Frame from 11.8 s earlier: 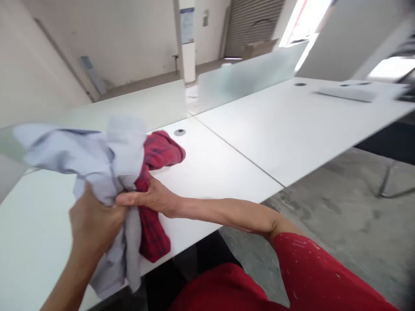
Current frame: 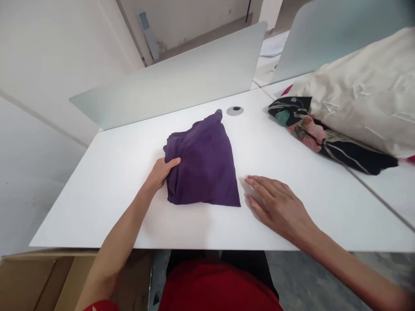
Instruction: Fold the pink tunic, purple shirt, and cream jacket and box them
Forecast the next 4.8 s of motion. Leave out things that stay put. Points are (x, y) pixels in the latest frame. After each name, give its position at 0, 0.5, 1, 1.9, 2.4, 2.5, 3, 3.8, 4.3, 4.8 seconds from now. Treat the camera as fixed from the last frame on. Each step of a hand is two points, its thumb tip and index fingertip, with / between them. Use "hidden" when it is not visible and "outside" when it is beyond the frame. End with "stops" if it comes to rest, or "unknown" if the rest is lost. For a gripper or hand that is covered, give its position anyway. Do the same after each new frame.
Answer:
purple shirt: (203, 164) (200, 166) (206, 182) (207, 184) (211, 186) (212, 185) (210, 188) (222, 190) (224, 192) (222, 208)
left hand: (185, 159)/(181, 162) (179, 159)/(180, 158) (197, 177)/(198, 175) (175, 157)/(175, 172) (149, 152)/(152, 158) (159, 153)/(161, 148) (164, 157)/(164, 150) (161, 161)/(165, 163) (161, 157)/(166, 162) (194, 167)/(196, 166)
right hand: (250, 196)/(241, 180) (240, 184)/(237, 170) (193, 160)/(198, 157) (217, 155)/(225, 158) unknown

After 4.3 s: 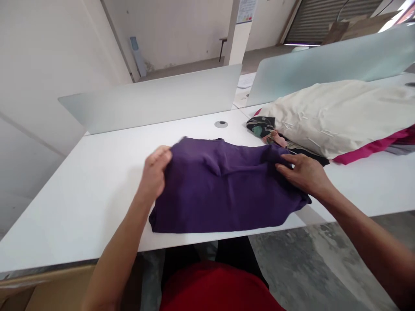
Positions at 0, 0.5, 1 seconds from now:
purple shirt: (224, 186) (225, 199) (223, 201)
left hand: (174, 152)/(175, 158) (196, 166)/(197, 166) (195, 171)/(201, 169)
right hand: (276, 164)/(276, 165) (273, 207)/(276, 220) (259, 177)/(255, 178)

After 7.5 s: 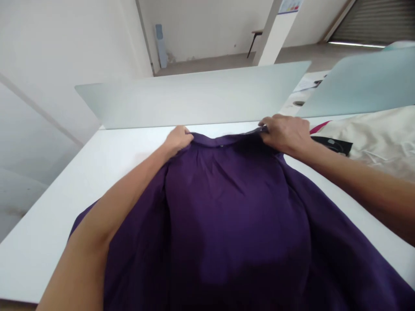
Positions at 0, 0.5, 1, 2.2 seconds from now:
purple shirt: (230, 220) (229, 231) (229, 231) (224, 233)
left hand: (191, 138)/(191, 136) (172, 145)/(179, 138) (189, 148)/(192, 147) (155, 108)/(151, 107)
right hand: (260, 133)/(258, 128) (278, 153)/(267, 143) (268, 157)/(256, 152) (285, 172)/(279, 175)

